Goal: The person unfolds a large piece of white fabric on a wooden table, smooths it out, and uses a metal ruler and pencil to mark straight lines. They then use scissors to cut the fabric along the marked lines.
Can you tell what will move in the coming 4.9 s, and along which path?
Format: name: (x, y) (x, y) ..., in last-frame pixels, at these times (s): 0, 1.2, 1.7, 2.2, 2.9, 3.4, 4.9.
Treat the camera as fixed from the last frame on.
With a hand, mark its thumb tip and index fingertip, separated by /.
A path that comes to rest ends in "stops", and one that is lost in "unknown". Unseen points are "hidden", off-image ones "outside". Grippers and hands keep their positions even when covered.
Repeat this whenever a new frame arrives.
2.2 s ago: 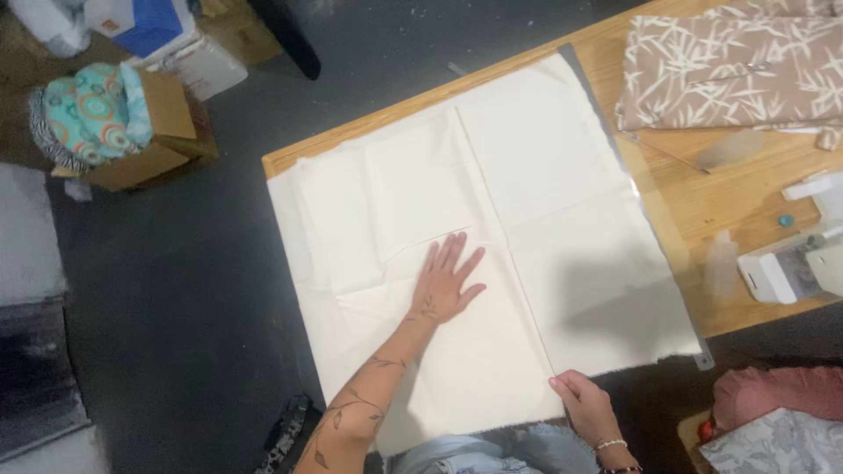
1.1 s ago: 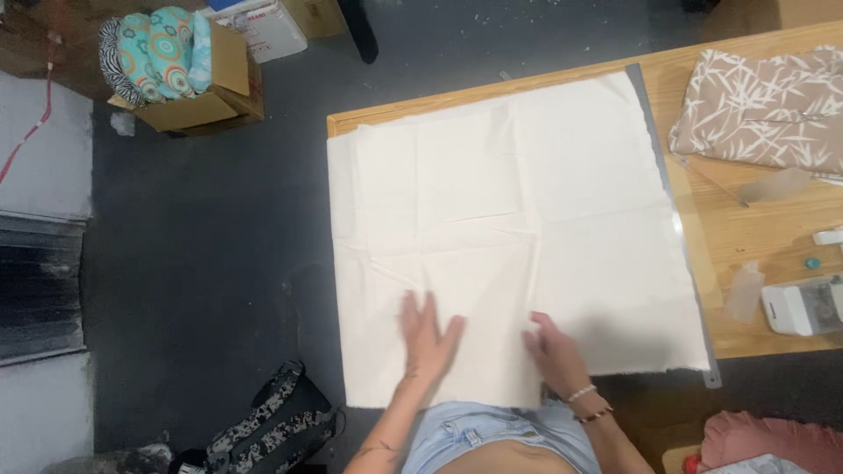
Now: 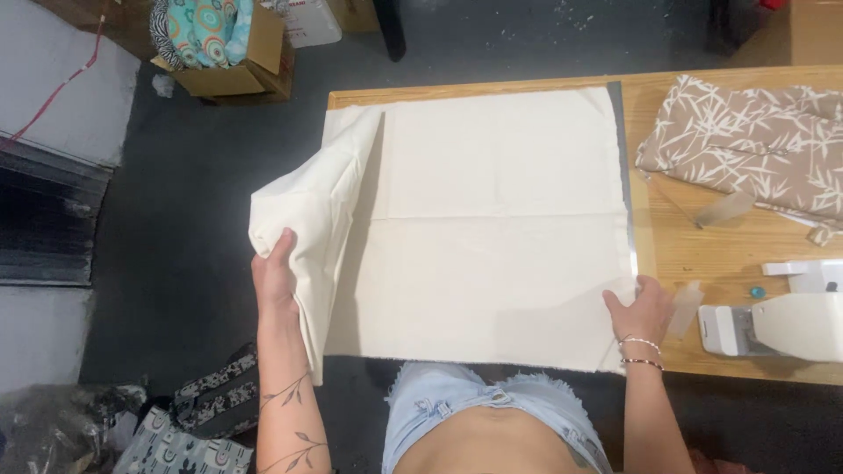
large white fabric: (454, 230) (497, 215) (511, 219) (434, 204) (465, 235) (477, 245) (536, 161)
left hand: (294, 229)/(286, 228) (376, 169)/(357, 164) (339, 106)/(355, 114) (204, 58)/(274, 50) (375, 205)/(399, 206) (378, 203)/(406, 201) (174, 233)/(202, 215)

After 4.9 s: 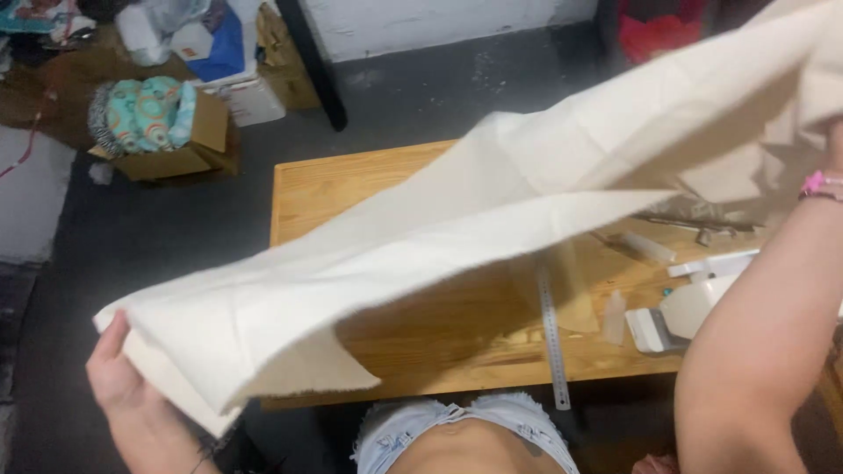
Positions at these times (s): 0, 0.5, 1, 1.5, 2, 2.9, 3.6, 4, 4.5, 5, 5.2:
large white fabric: (468, 204) (533, 225) (597, 14) (592, 200) (569, 207) (524, 78) (505, 241) (495, 240) (471, 254) (445, 251) (442, 245)
left hand: (126, 312)/(155, 291) (242, 228)/(249, 221) (629, 7)/(645, 7) (421, 212)/(458, 201) (401, 248)/(404, 249) (217, 130)/(242, 91) (304, 306)/(270, 297) (287, 327)/(250, 325) (325, 248)/(328, 241) (274, 205)/(280, 204) (250, 204)/(256, 203)

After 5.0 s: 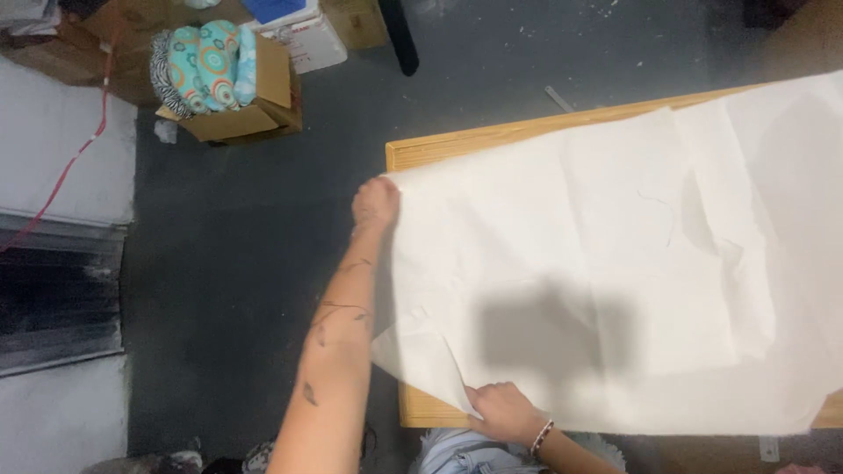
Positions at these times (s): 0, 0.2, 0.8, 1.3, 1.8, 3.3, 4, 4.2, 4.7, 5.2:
large white fabric: (619, 263) (620, 259) (793, 239) (770, 258) (738, 250) (763, 219) (750, 233) (746, 255) (687, 275) (666, 276)
left hand: (392, 194)/(396, 191) (368, 195)/(373, 193) (610, 92)/(620, 74) (530, 181)/(511, 164) (487, 270)/(483, 269) (737, 186)/(705, 152) (657, 331)/(645, 286) (570, 398)/(539, 328) (499, 415)/(492, 348) (484, 413)/(471, 372)
right hand: (469, 416)/(475, 400) (454, 415)/(464, 402) (679, 425)/(686, 420) (651, 412)/(683, 439) (688, 388)/(707, 377) outside outside outside outside (583, 260)/(604, 253)

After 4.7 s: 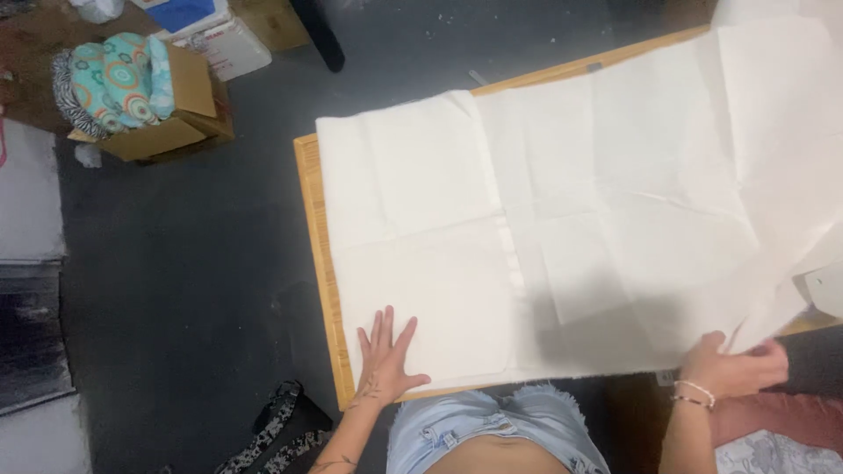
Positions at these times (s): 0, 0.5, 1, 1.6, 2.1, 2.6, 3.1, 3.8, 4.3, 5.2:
left hand: (428, 382)/(412, 319) (411, 381)/(392, 344) (414, 388)/(396, 352) (438, 391)/(407, 348) (436, 390)/(419, 355) (405, 243)/(403, 235) (417, 215)/(397, 186) (364, 152)/(342, 154) (376, 157)/(366, 141) (432, 245)/(423, 218)
right hand: (719, 340)/(748, 344) (484, 224)/(506, 215) (522, 239)/(551, 217) (541, 246)/(563, 219) (560, 248)/(576, 236) (535, 175)/(555, 167) (552, 112)/(538, 115) (464, 175)/(460, 151) (464, 203)/(471, 177) (439, 246)/(433, 220)

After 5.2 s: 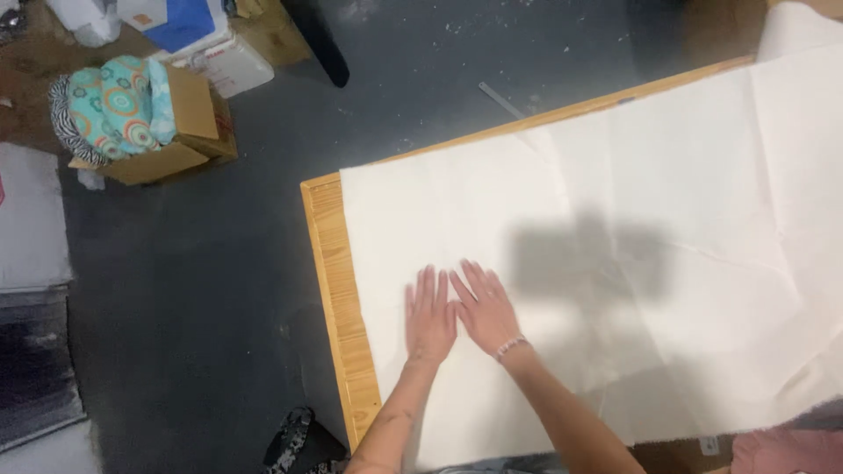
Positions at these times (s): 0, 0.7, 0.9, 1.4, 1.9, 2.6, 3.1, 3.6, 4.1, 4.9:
large white fabric: (599, 270) (599, 270) (599, 270) (610, 258) (597, 253) (582, 257) (586, 277) stops
long metal ruler: (709, 445) (709, 445) (703, 426) (688, 380) (676, 338) (658, 377) (668, 463) outside (566, 309) (524, 297)
left hand: (450, 299)/(439, 270) (520, 422)/(518, 384) (569, 444)/(571, 402) (728, 406)/(716, 385) (645, 303)/(647, 299) (625, 338)/(625, 322) (569, 424)/(575, 413) (526, 439)/(529, 405) (503, 459)/(496, 418) (447, 420)/(412, 395)
right hand: (457, 300)/(450, 271) (569, 400)/(571, 367) (710, 411)/(721, 399) (736, 385)/(748, 360) (679, 379)/(702, 358) (671, 468)/(684, 442) outside/(675, 472) outside (589, 437)/(591, 441) (570, 309)/(591, 313)

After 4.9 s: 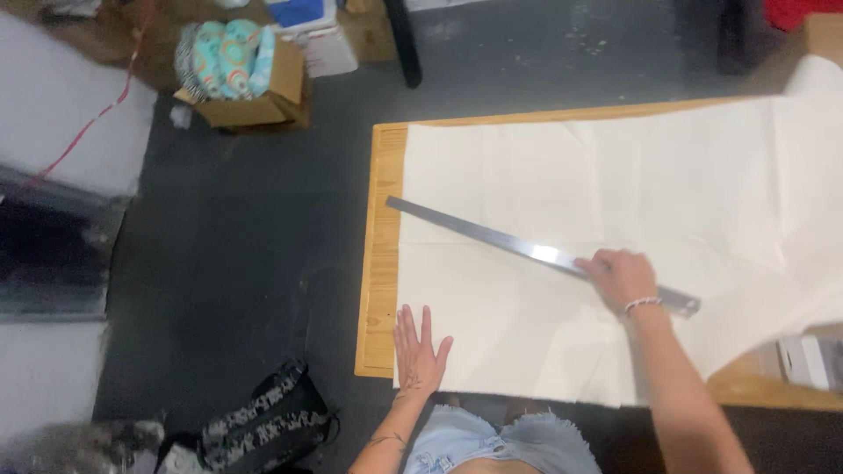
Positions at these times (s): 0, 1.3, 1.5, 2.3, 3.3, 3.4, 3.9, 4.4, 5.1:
large white fabric: (613, 244) (613, 244) (613, 244) (613, 244) (624, 238) (623, 236) (658, 223) (676, 230) (665, 233)
long metal ruler: (540, 253) (556, 166) (556, 167) (542, 169) (677, 215) stops
left hand: (449, 338)/(425, 308) (448, 329)/(426, 300) (448, 329)/(426, 300) (448, 329)/(425, 300) (423, 261)/(408, 245) (423, 259)/(409, 244) (439, 256)/(423, 237) (487, 266)/(463, 244) (529, 253)/(527, 226)
right hand: (579, 262)/(596, 274) (594, 154)/(608, 159) (593, 156)/(608, 161) (583, 155)/(596, 164) (599, 242)/(615, 247) (593, 234)/(607, 243) (639, 212)/(634, 192) (654, 237)/(667, 226) (524, 247)/(515, 226)

